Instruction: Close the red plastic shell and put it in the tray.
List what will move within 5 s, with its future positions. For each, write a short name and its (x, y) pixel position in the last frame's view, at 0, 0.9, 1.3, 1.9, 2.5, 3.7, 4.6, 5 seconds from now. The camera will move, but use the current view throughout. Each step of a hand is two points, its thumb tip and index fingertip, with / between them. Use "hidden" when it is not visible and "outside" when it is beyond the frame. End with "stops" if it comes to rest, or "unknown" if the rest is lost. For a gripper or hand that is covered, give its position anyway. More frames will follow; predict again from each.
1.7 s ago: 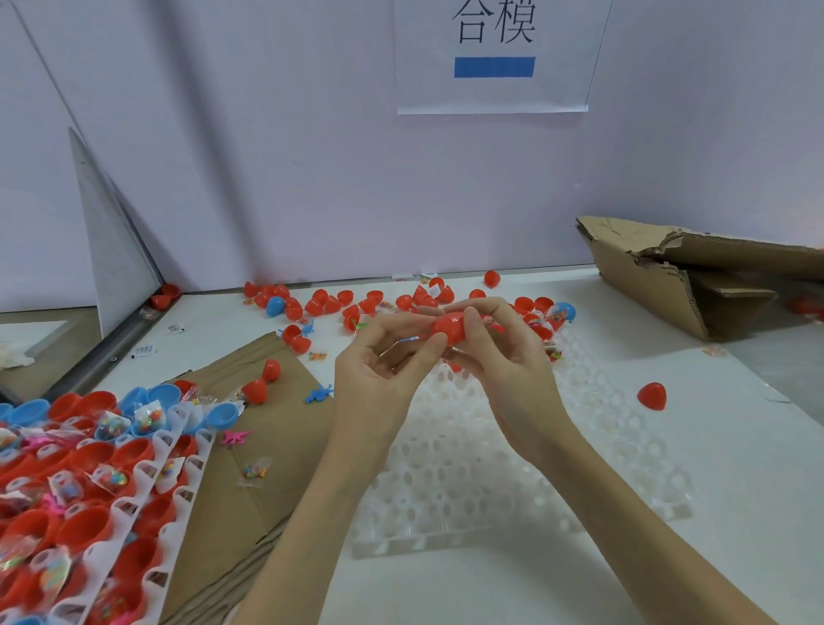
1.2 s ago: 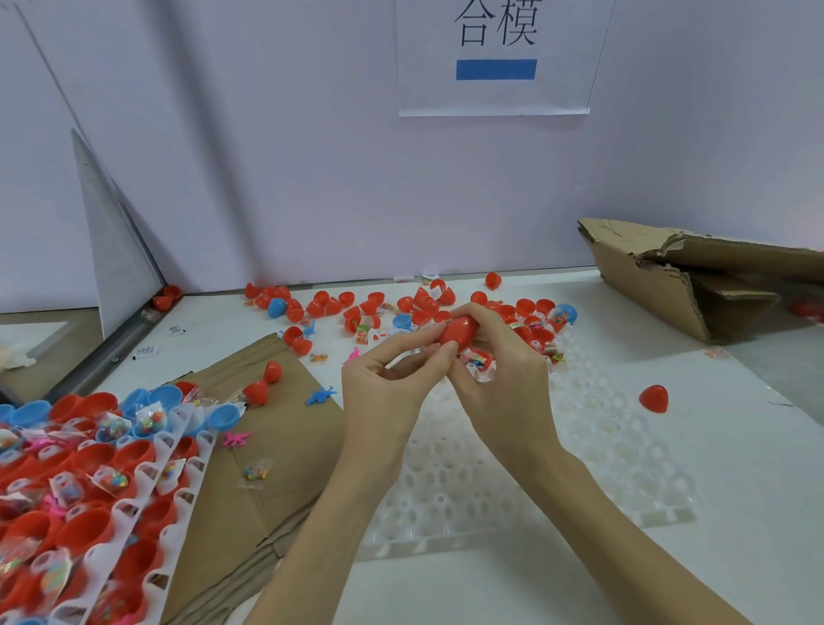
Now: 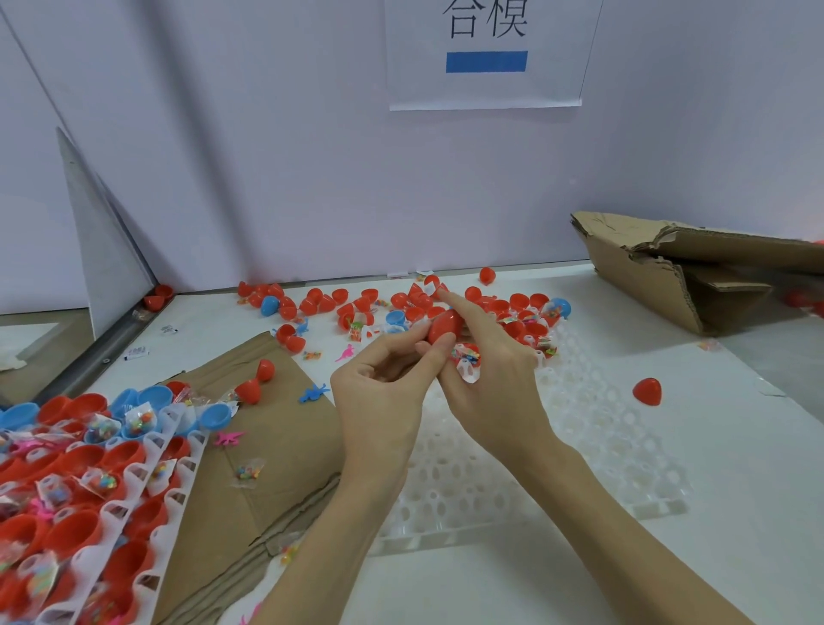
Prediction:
red plastic egg shell: (444, 327) (440, 332) (436, 328) (446, 331) (440, 344) (432, 336) (435, 333) (422, 331)
left hand: (445, 340)/(433, 322) (426, 330)/(439, 328) (421, 324)/(446, 330) (441, 342)/(438, 330) (433, 342)/(448, 344) (426, 332)/(445, 338) (424, 326)/(450, 331) (405, 320)/(441, 328)
right hand: (427, 345)/(443, 295) (417, 351)/(436, 294) (417, 347)/(431, 296) (432, 345)/(446, 314) (423, 353)/(433, 335) (417, 353)/(430, 301) stops

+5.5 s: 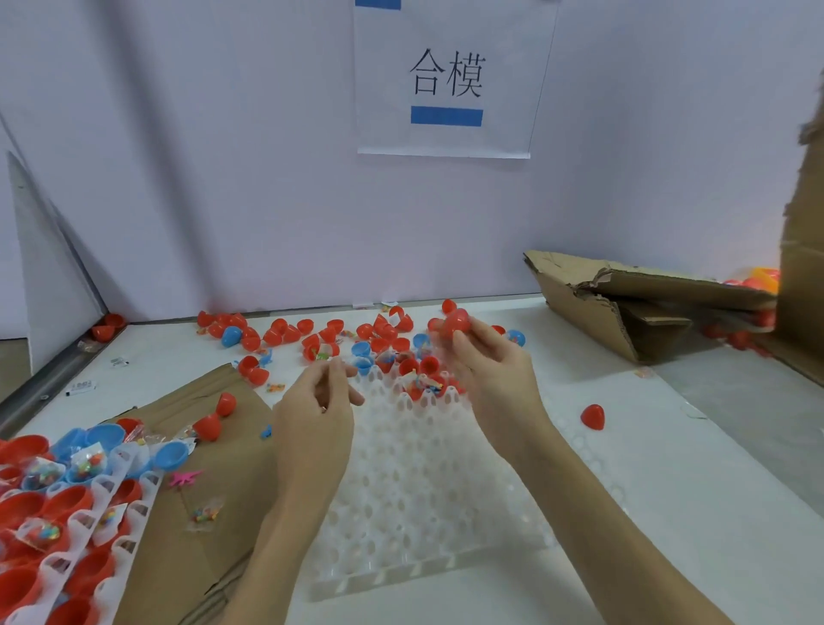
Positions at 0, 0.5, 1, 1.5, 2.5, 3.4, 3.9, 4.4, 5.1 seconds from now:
red plastic egg shell: (456, 323) (580, 274) hidden hidden hidden hidden hidden hidden hidden
red plastic egg shell: (424, 388) (424, 388) (424, 388) (423, 390) (394, 378) (397, 380) (394, 378) (398, 371) (397, 366)
left hand: (332, 359)/(357, 372) (336, 363)/(357, 375) (366, 392)/(375, 386) (375, 396)/(383, 396) (382, 360)/(376, 352) (390, 374)/(396, 368) (379, 361)/(395, 362) (396, 371)/(392, 367) (378, 365)/(378, 351)
right hand: (453, 329)/(449, 316) (544, 275)/(532, 270) (438, 370)/(432, 365) (411, 384)/(409, 374) (403, 374)/(398, 372) (420, 353)/(408, 341) (416, 358)/(408, 343) (410, 363)/(404, 347) (407, 365)/(401, 344)

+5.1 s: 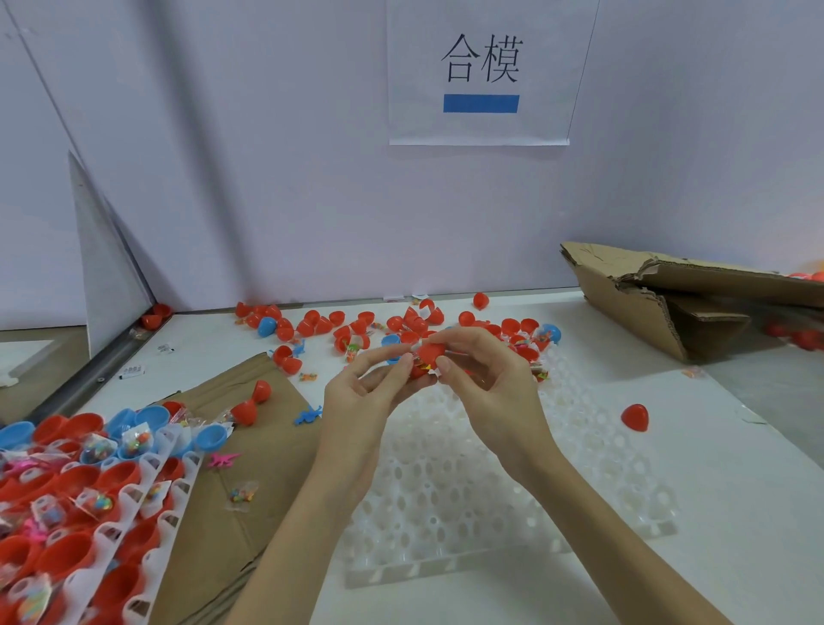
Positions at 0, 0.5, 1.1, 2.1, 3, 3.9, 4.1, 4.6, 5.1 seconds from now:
left hand: (408, 357)/(409, 343) (424, 362)/(420, 352) (423, 362)/(417, 358) (420, 359)/(412, 341) (408, 355)/(417, 347) (438, 363)/(432, 349) (436, 361)/(428, 346) (435, 356)/(430, 347) (452, 366)/(433, 354)
right hand: (438, 357)/(432, 336) (437, 353)/(435, 336) (438, 356)/(429, 338) (437, 360)/(430, 336) (411, 377)/(421, 321) (434, 373)/(445, 336) (432, 370)/(446, 331) (434, 370)/(444, 326) (423, 374)/(444, 331)

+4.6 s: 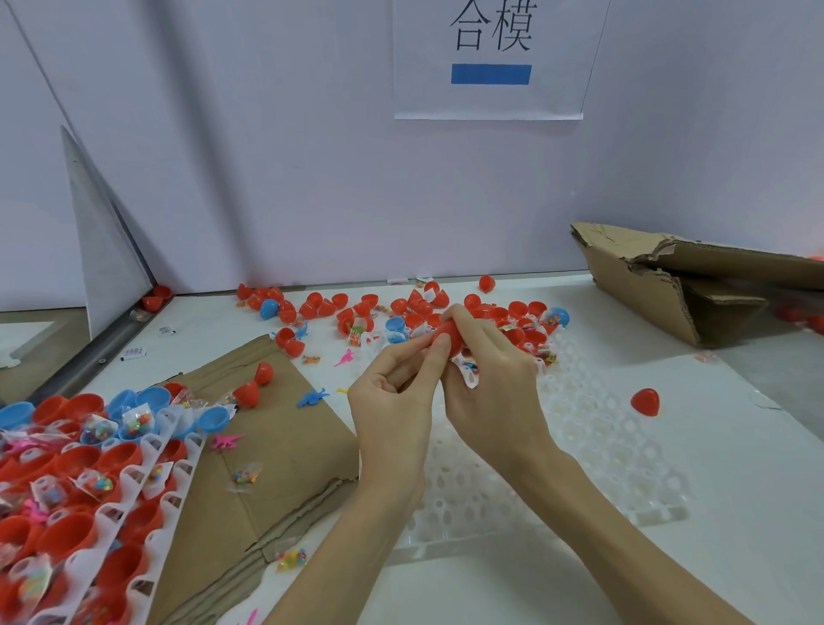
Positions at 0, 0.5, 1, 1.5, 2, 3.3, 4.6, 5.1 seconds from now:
left hand: (442, 337)/(437, 328) (460, 347)/(440, 335) (454, 347)/(438, 336) (456, 349)/(438, 338) (439, 341)/(436, 331) (451, 347)/(435, 336) (425, 339)/(433, 343) (435, 341)/(440, 341)
right hand: (441, 352)/(451, 307) (429, 356)/(451, 312) (433, 357)/(449, 308) (434, 368)/(446, 319) (431, 353)/(451, 305) (432, 354)/(453, 311) (432, 352)/(438, 314) (430, 358)/(440, 322)

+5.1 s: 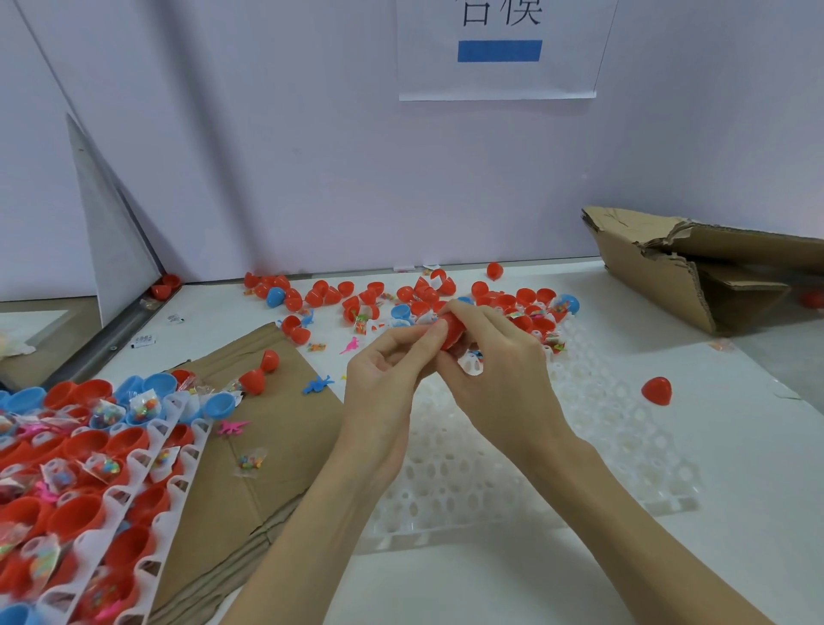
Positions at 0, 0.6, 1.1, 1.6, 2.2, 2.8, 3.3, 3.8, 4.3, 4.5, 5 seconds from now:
red plastic egg shell: (449, 331) (440, 326) (442, 326) (448, 328) (432, 314) (439, 316) (438, 310) (438, 326) (446, 333) stops
left hand: (438, 328)/(444, 328) (424, 319)/(451, 324) (427, 317)/(449, 323) (432, 317)/(454, 318) (437, 329)/(418, 292) (434, 332)/(427, 298) (432, 325)/(422, 290) (421, 316)/(438, 324) (428, 321)/(446, 330) (427, 322)/(447, 331) (432, 330)/(441, 335)
right hand: (434, 345)/(444, 308) (431, 344)/(440, 295) (432, 341)/(441, 294) (436, 338)/(444, 299) (452, 313)/(442, 290) (453, 319)/(443, 298) (453, 317)/(446, 293) (419, 353)/(441, 311) (429, 350)/(447, 321) (432, 350)/(450, 321) (428, 356)/(444, 319)

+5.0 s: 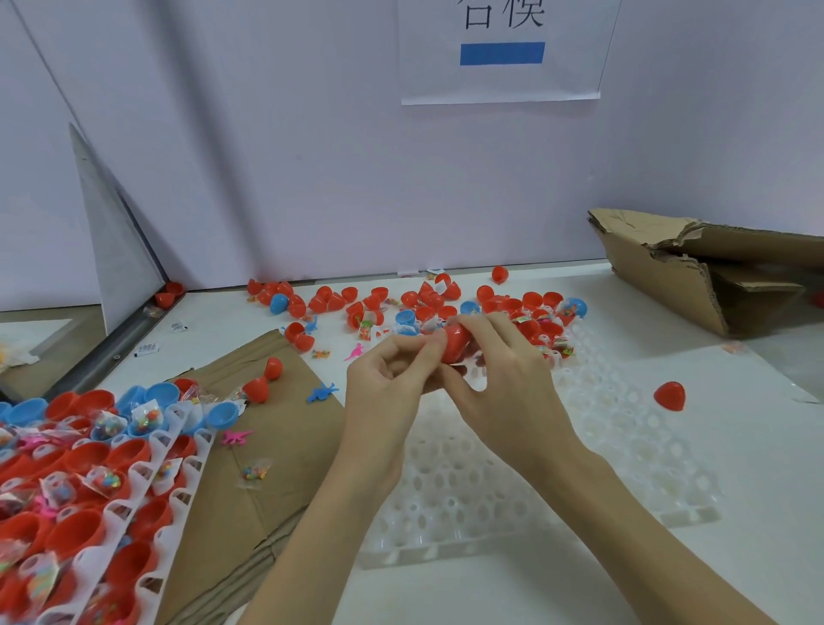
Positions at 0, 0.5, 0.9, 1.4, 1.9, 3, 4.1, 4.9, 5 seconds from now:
red plastic egg shell: (453, 341) (451, 339) (441, 336) (450, 342) (489, 296) hidden hidden hidden hidden
red plastic egg shell: (484, 357) (484, 357) (484, 357) (484, 357) (484, 357) (491, 354) (449, 344) (437, 337) (437, 339)
left hand: (439, 336)/(447, 342) (441, 330)/(453, 339) (419, 323)/(462, 343) (451, 341)/(460, 344) (393, 311)/(425, 323) (383, 330)/(408, 343) (440, 340)/(440, 322) (428, 336)/(439, 333) (428, 336)/(439, 335)
right hand: (434, 363)/(450, 324) (444, 357)/(452, 318) (434, 357)/(444, 305) (445, 360)/(451, 322) (477, 305)/(497, 273) (492, 351)/(482, 338) (448, 355)/(444, 343) (464, 307)/(442, 307) (462, 306)/(439, 301)

